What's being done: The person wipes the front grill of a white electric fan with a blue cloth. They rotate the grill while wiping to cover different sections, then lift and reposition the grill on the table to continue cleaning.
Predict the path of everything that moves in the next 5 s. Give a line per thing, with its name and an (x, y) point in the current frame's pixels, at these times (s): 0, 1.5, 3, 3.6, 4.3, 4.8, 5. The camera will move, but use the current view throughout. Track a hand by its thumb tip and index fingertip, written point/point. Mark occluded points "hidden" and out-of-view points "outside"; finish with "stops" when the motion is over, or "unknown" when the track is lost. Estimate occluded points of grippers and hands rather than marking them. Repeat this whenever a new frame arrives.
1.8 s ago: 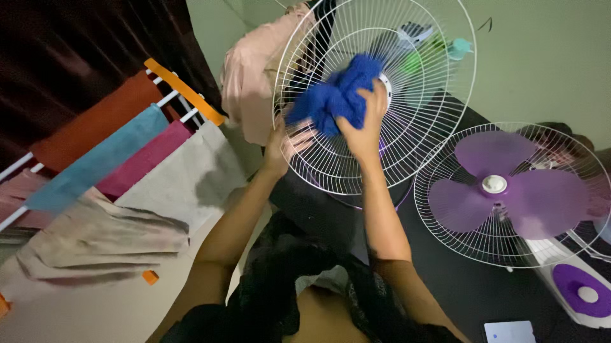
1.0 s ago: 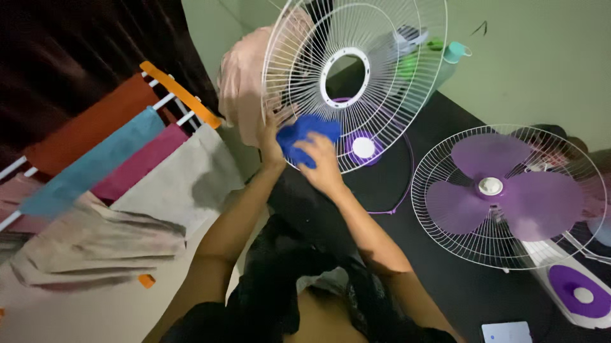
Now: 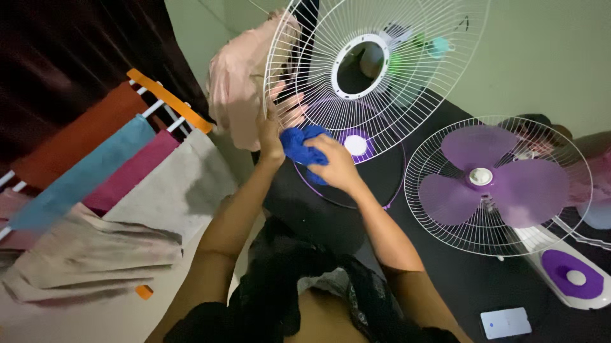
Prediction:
white wire fan grill: (368, 65) (358, 50) (369, 83) (368, 92) (371, 95) (371, 97) (368, 104)
blue cloth: (304, 147) (342, 112) (323, 121) (333, 121) (333, 126) (339, 121) (324, 138)
left hand: (268, 99)/(282, 85) (243, 92)/(265, 74) (293, 122)/(292, 104) (302, 130)/(295, 111) (307, 136)/(303, 115) stops
right hand: (312, 164)/(309, 141) (341, 144)/(354, 113) (317, 135)/(325, 107) (319, 132)/(330, 115) (319, 132)/(328, 116) (323, 134)/(332, 120) (310, 146)/(318, 131)

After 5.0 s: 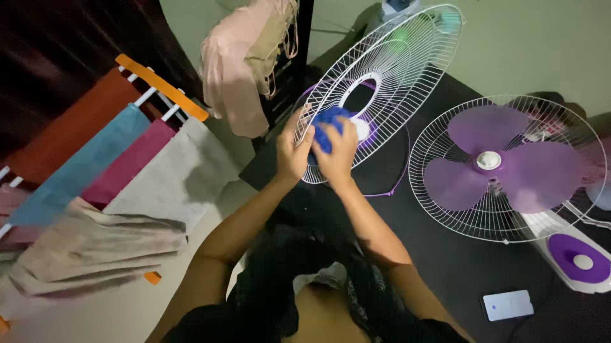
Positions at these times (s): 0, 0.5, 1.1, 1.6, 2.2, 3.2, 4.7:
white wire fan grill: (374, 90) (388, 91) (382, 86) (393, 84) (420, 68) (416, 47) (407, 52)
blue cloth: (328, 126) (332, 120) (330, 120) (337, 115) (357, 104) (354, 88) (335, 90)
left hand: (311, 126)/(307, 104) (306, 120)/(310, 104) (315, 122)/(314, 103) (316, 118)/(317, 97) (331, 95)/(337, 80) (322, 77)/(329, 60) (311, 64)/(324, 47)
right hand: (314, 134)/(322, 119) (314, 134)/(323, 118) (314, 140)/(317, 122) (321, 125)/(333, 111) (338, 117)/(350, 98) (342, 97)/(355, 79) (319, 110)/(324, 83)

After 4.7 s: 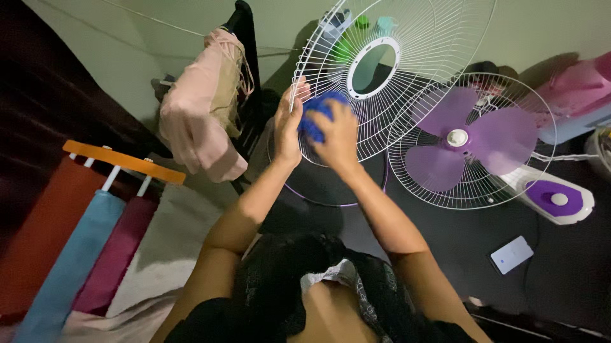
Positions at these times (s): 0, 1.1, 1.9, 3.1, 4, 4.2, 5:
white wire fan grill: (384, 65) (377, 60) (372, 63) (368, 63) (370, 59) (372, 58) (365, 61)
left hand: (297, 99)/(301, 79) (293, 100)/(295, 80) (290, 100)/(294, 81) (288, 100)/(290, 81) (284, 93)/(290, 75) (285, 91)/(290, 73) (289, 96)/(289, 78)
right hand: (311, 137)/(309, 111) (312, 124)/(321, 107) (303, 143)/(302, 122) (312, 140)/(305, 122) (315, 143)/(309, 126) (314, 153)/(303, 135) (313, 140)/(315, 115)

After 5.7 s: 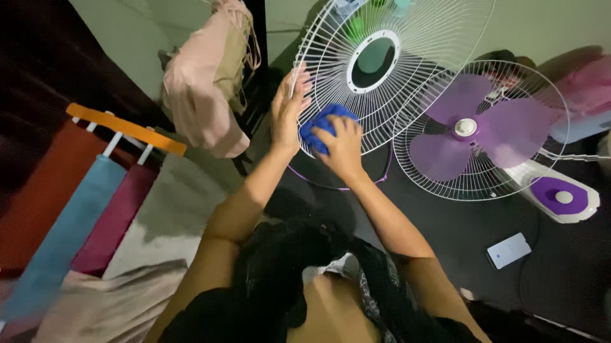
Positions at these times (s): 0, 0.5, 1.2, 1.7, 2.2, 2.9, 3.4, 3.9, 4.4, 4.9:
white wire fan grill: (384, 59) (378, 68) (407, 95) (398, 80) (400, 85) (391, 90) (391, 90) (386, 92) (385, 99) (387, 84)
blue cloth: (325, 125) (340, 115) (369, 117) (334, 107) (329, 115) (334, 111) (330, 114) (336, 116) (331, 118) (328, 110)
left hand: (296, 85)/(301, 69) (302, 86)/(302, 69) (325, 127)/(324, 82) (316, 102)/(317, 76) (319, 112)/(319, 87) (323, 115)/(319, 88) (323, 123)/(319, 93) (322, 122)/(317, 94) (323, 129)/(317, 102) (306, 118)/(306, 89)
right hand: (318, 151)/(315, 130) (332, 127)/(341, 108) (376, 92)/(371, 94) (326, 114)/(336, 91) (321, 114)/(332, 96) (324, 116)/(333, 96) (326, 110)/(336, 95) (332, 106)/(342, 94) (328, 111)/(340, 98) (315, 126)/(321, 103)

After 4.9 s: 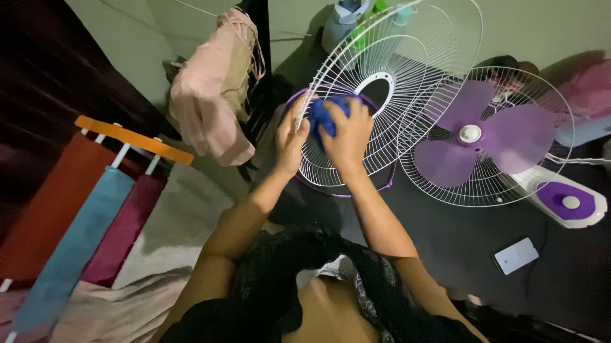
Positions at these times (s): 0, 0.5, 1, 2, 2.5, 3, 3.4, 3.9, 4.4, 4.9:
white wire fan grill: (386, 90) (370, 79) (369, 80) (378, 78) (382, 76) (378, 82) (378, 81) (386, 94) (383, 98) (395, 97)
blue cloth: (328, 114) (316, 124) (326, 120) (326, 130) (335, 124) (319, 141) (325, 134) (338, 135) (354, 122) (349, 119)
left hand: (306, 122)/(306, 95) (299, 115)/(297, 87) (296, 114)/(295, 87) (298, 105)/(298, 78) (297, 105)/(298, 78) (298, 107)/(300, 80) (296, 102)/(297, 78) (308, 97)/(309, 67) (309, 122)/(310, 98) (318, 126)/(317, 101)
right hand: (316, 130)/(321, 108) (309, 147)/(303, 123) (312, 144)/(306, 121) (314, 151)/(307, 128) (315, 149)/(310, 128) (311, 157)/(301, 138) (321, 154)/(311, 132) (341, 117)/(344, 104) (371, 104)/(370, 98) (331, 133)/(340, 104)

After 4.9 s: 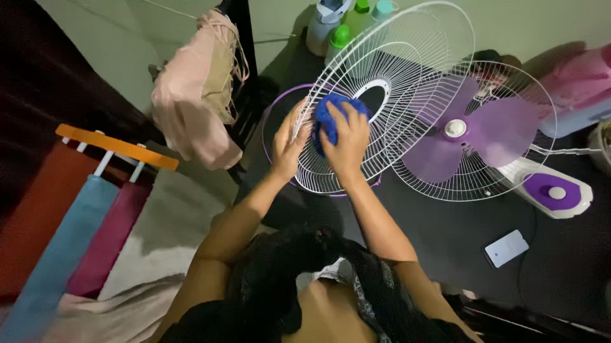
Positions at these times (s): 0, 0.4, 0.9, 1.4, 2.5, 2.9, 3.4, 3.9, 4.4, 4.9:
white wire fan grill: (380, 95) (370, 105) (371, 97) (363, 96) (396, 96) (416, 101) (431, 107) (448, 110) (473, 116) (500, 126)
blue cloth: (336, 119) (322, 129) (321, 129) (317, 133) (336, 140) (354, 138) (359, 150) (384, 140) (395, 141) (427, 137)
left hand: (305, 128)/(303, 102) (310, 137)/(303, 107) (303, 137)/(297, 107) (306, 133)/(299, 103) (327, 131)/(324, 105) (345, 133)/(343, 109) (359, 134)/(358, 110) (374, 136)/(374, 109) (400, 133)/(400, 108) (416, 135)/(421, 110)
right hand: (319, 134)/(326, 104) (307, 142)/(314, 116) (300, 151)/(305, 127) (302, 150)/(304, 125) (325, 155)/(328, 128) (343, 155)/(349, 129) (349, 164)/(357, 137) (368, 154)/(377, 131) (384, 153)/(396, 129) (410, 147)/(425, 128)

